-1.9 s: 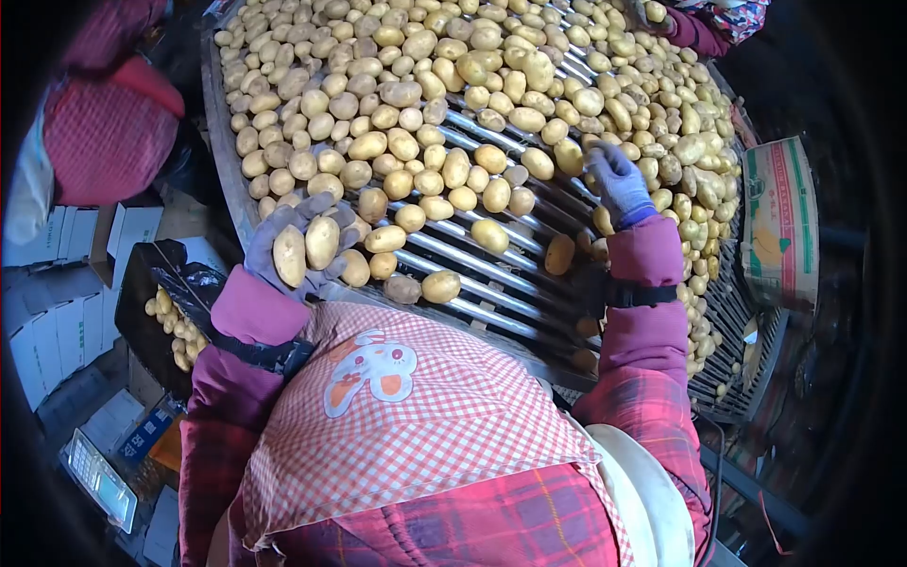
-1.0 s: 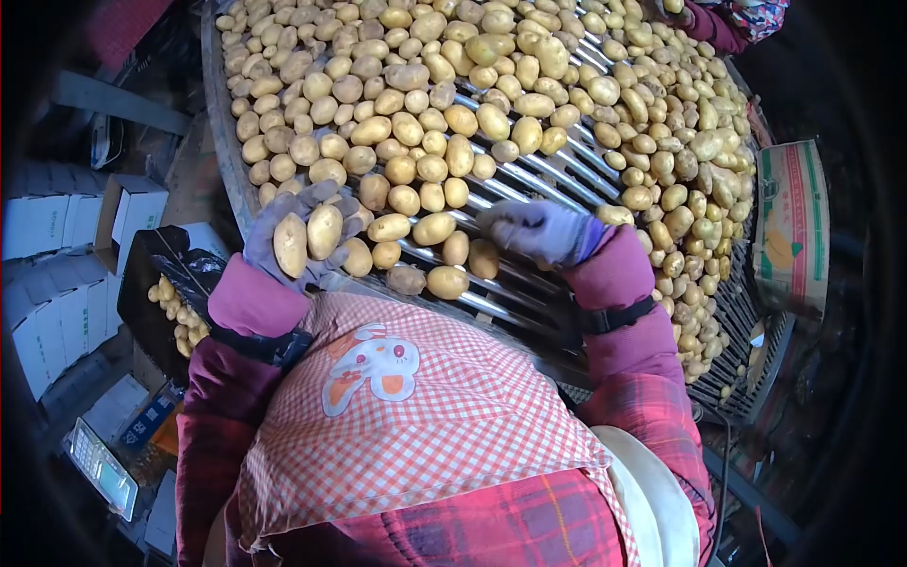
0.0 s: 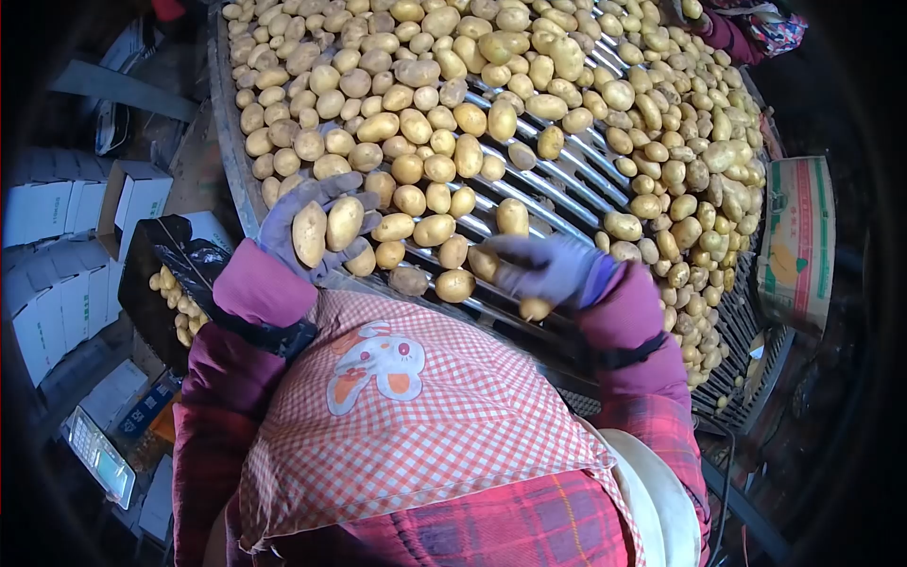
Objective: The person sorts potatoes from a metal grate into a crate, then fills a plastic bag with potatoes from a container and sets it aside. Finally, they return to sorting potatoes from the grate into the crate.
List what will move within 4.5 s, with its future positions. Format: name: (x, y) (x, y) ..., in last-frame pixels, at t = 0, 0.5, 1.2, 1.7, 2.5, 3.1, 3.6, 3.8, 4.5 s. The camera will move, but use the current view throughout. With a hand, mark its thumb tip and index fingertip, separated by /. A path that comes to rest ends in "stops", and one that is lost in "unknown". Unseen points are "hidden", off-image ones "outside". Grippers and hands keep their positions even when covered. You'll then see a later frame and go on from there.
pair of oblong potatoes: (326, 228) (327, 227) (328, 225) (325, 223) (315, 224) (195, 307) (268, 252) (310, 225) (305, 217)
oval yellow potato: (512, 218) (545, 184) (494, 112) (473, 70) hidden hidden hidden hidden hidden
greenish yellow potato: hidden (549, 143) (530, 149) (538, 138) hidden hidden hidden hidden hidden
smooth yellow potato: hidden hidden hidden (450, 110) (458, 89) (486, 102) (355, 164) (319, 178) (313, 148)
left hand: (317, 195)/(357, 184) (321, 196)/(357, 184) (322, 193)/(360, 181) (310, 184)/(355, 176) (278, 177)/(342, 171) (172, 279)/(192, 255) (207, 201)/(290, 173) (266, 181)/(330, 161) (263, 186)/(312, 161)
right hand: (498, 282)/(490, 250) (574, 145)/(526, 144) (554, 142)/(508, 135) (444, 122)/(469, 90) (446, 104)/(466, 79) (477, 113)/(494, 95) (360, 200)/(352, 136) (395, 127)/(401, 89) (326, 175)/(313, 150)

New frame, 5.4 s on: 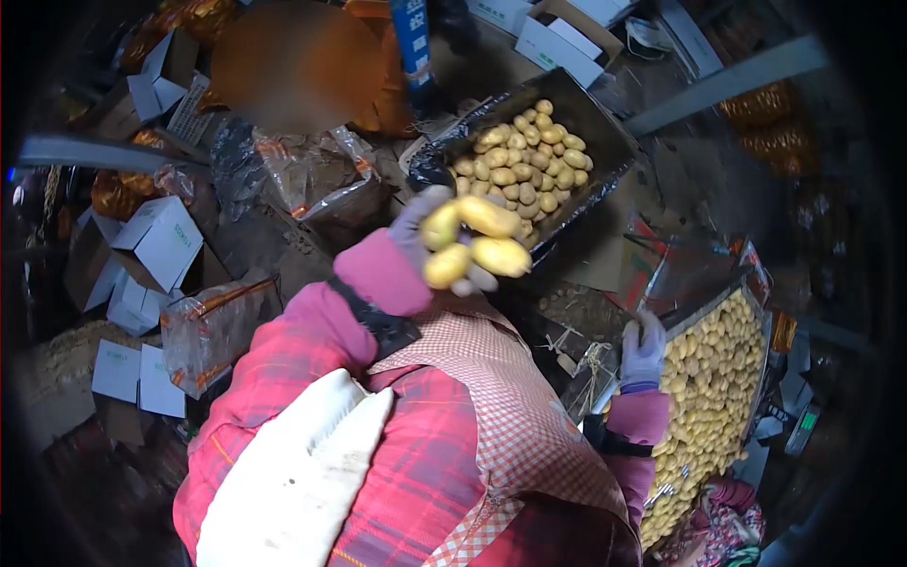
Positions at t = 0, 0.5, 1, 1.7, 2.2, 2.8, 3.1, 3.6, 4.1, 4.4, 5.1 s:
pair of oblong potatoes: (445, 245) (347, 181) (322, 165) hidden hidden hidden hidden hidden hidden hidden hidden
smooth yellow potato: (488, 215) (364, 139) hidden hidden hidden hidden hidden hidden hidden hidden hidden
long yellow potato: (500, 257) (392, 160) hidden hidden hidden hidden hidden hidden hidden hidden hidden
scuffed tan potato: hidden hidden hidden hidden hidden hidden hidden (666, 345) (638, 352) (641, 359) (635, 388)
left hand: (452, 207)/(502, 209) (324, 137)/(384, 132) (306, 152)/(320, 149) (647, 361)/(657, 355) (673, 422)/(691, 401) (693, 387)/(702, 377) (689, 378)/(696, 366) (688, 334)/(678, 348) (663, 326)/(656, 340) (669, 342)/(660, 356) (662, 383)/(655, 390)
right hand: (628, 327)/(640, 311) (618, 337)/(621, 336) (626, 337)/(629, 334) (622, 467)/(633, 466) (606, 501)/(608, 501) (605, 501)/(607, 500) (604, 500)/(605, 500) (603, 499)/(602, 499) (654, 389)/(673, 377) (676, 398)/(690, 391) (622, 404)/(629, 392)

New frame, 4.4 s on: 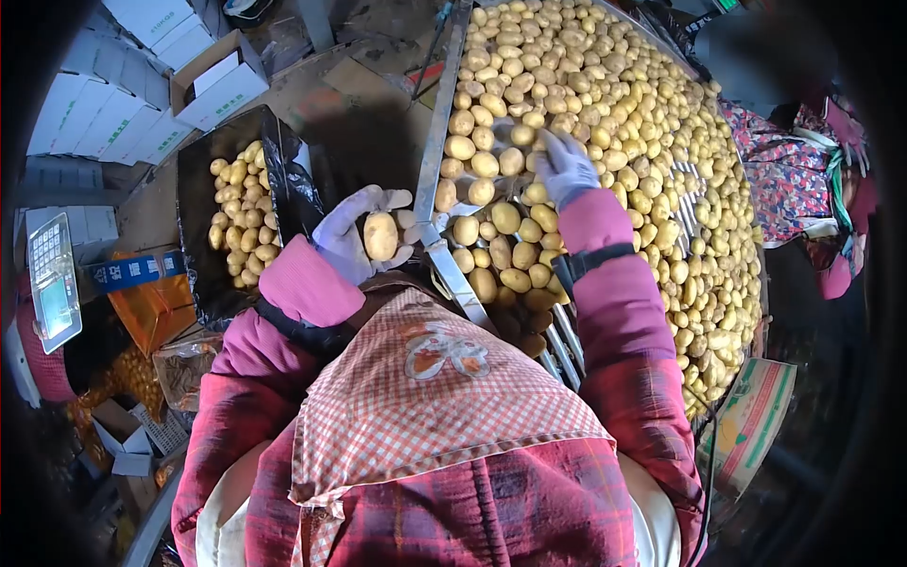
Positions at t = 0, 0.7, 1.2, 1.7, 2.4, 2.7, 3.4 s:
scuffed tan potato: (380, 235) (434, 244) (443, 234) (445, 229) (491, 205) (483, 213) (484, 215)
round pale potato: hidden hidden (472, 203) (467, 199) (501, 172) (491, 179) (493, 180)
large pale yellow potato: hidden hidden hidden hidden hidden (591, 163) (519, 204)
left hand: (372, 190)/(408, 195) (452, 201)/(474, 206) (464, 174)/(487, 194) (462, 167)/(493, 194) (491, 144)/(528, 173) (485, 146)/(521, 176) (493, 147)/(530, 167)
right hand: (537, 160)/(541, 136) (496, 237)/(491, 219) (536, 173)/(531, 151) (567, 216)/(573, 187) (588, 155)/(598, 144) (588, 163)/(592, 155) (569, 166)/(576, 149)

